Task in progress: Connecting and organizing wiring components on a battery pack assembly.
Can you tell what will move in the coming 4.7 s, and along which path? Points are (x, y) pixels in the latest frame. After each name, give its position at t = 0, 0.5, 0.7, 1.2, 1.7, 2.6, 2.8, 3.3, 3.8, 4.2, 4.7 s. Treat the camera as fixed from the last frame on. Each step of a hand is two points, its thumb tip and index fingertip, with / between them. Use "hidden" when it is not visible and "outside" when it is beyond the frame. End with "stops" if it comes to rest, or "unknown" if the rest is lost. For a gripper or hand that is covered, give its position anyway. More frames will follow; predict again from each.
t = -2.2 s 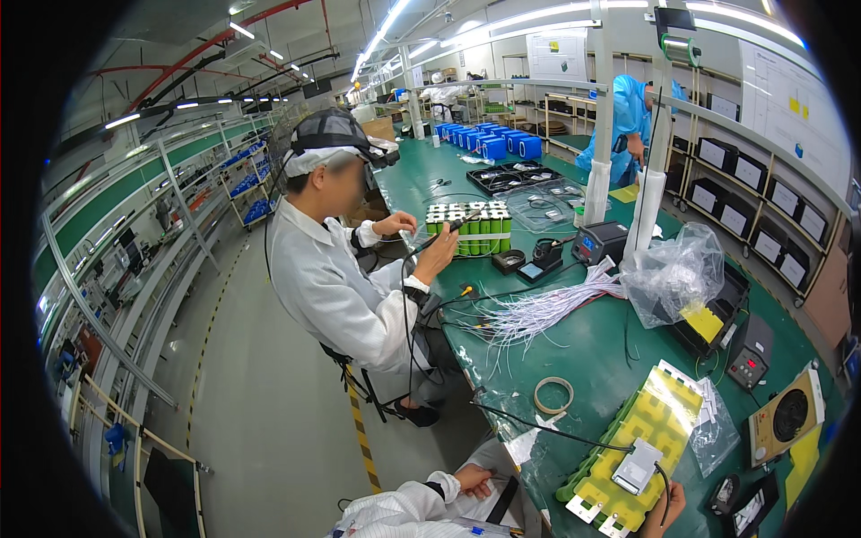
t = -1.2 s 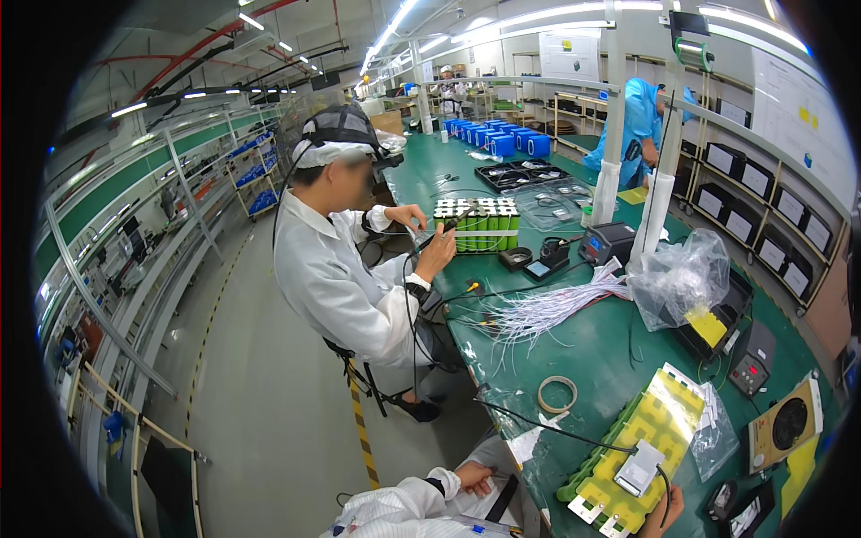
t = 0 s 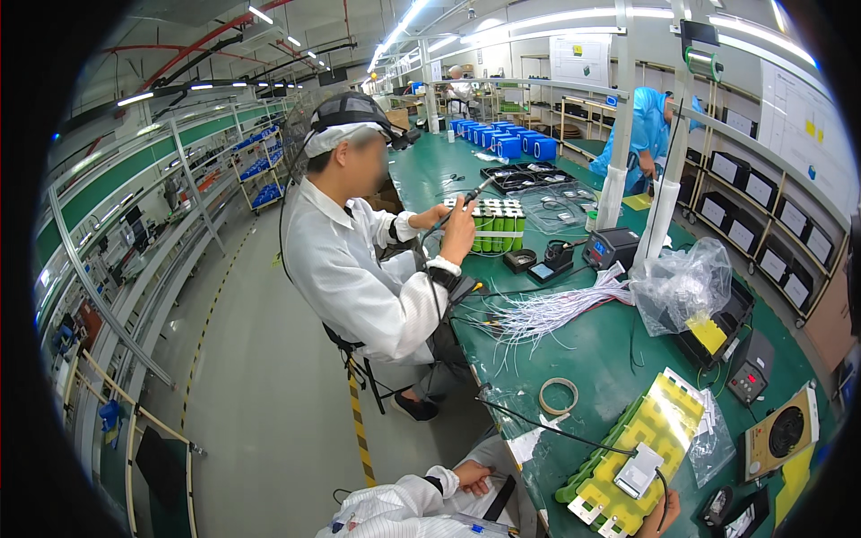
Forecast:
right hand: (664, 494)/(657, 495) (663, 495)/(658, 495) (663, 495)/(657, 494) (661, 496)/(659, 492) (660, 496)/(656, 496) (659, 488)/(650, 496) (657, 490)/(649, 498) (664, 497)/(663, 489) (665, 488)/(668, 479) stops

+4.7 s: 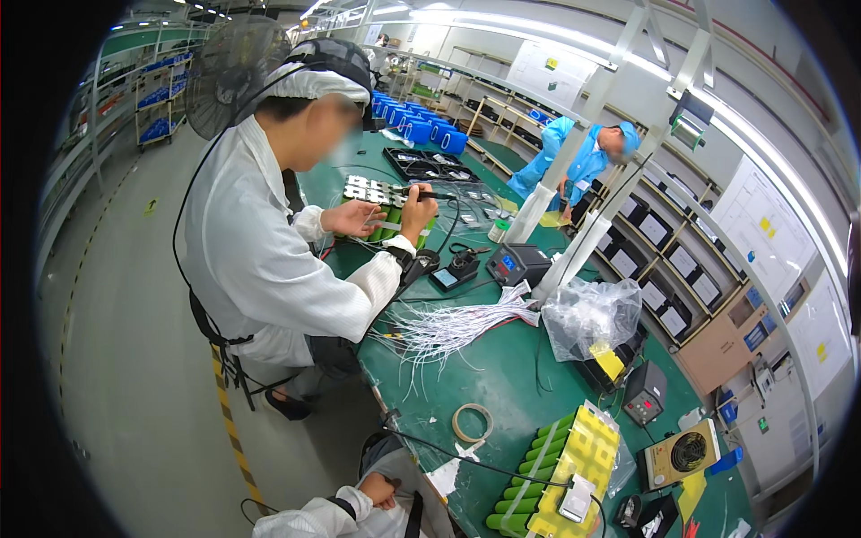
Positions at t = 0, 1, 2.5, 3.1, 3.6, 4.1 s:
left hand: (400, 483)/(392, 498) (398, 482)/(389, 498) (369, 466)/(367, 477) (373, 470)/(375, 480) unknown
right hand: (574, 496)/(574, 493) (572, 501)/(571, 504) (568, 501)/(563, 506) stops

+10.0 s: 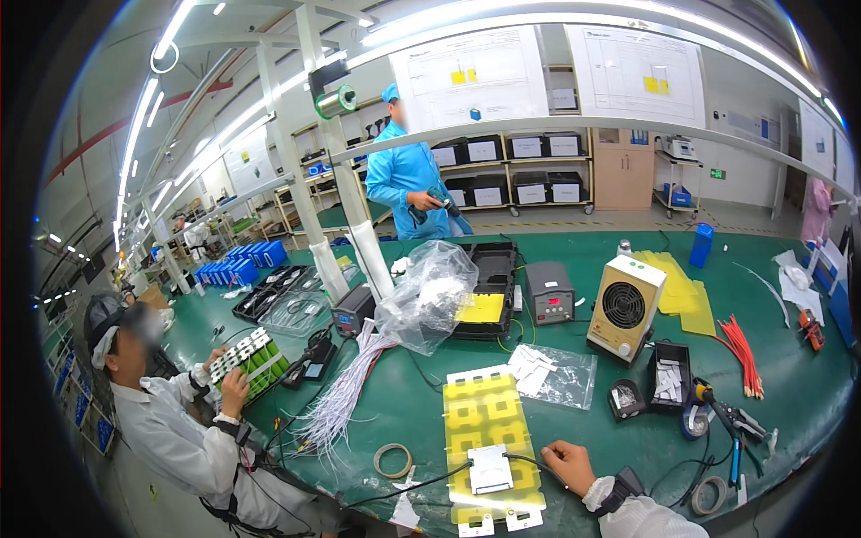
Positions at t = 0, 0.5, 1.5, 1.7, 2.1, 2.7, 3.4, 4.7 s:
left hand: (415, 533)/outside (405, 534)/(409, 536) (408, 537)/(409, 537) (405, 536)/(405, 537) (402, 534)/outside outside (413, 537)/outside (422, 532)/outside

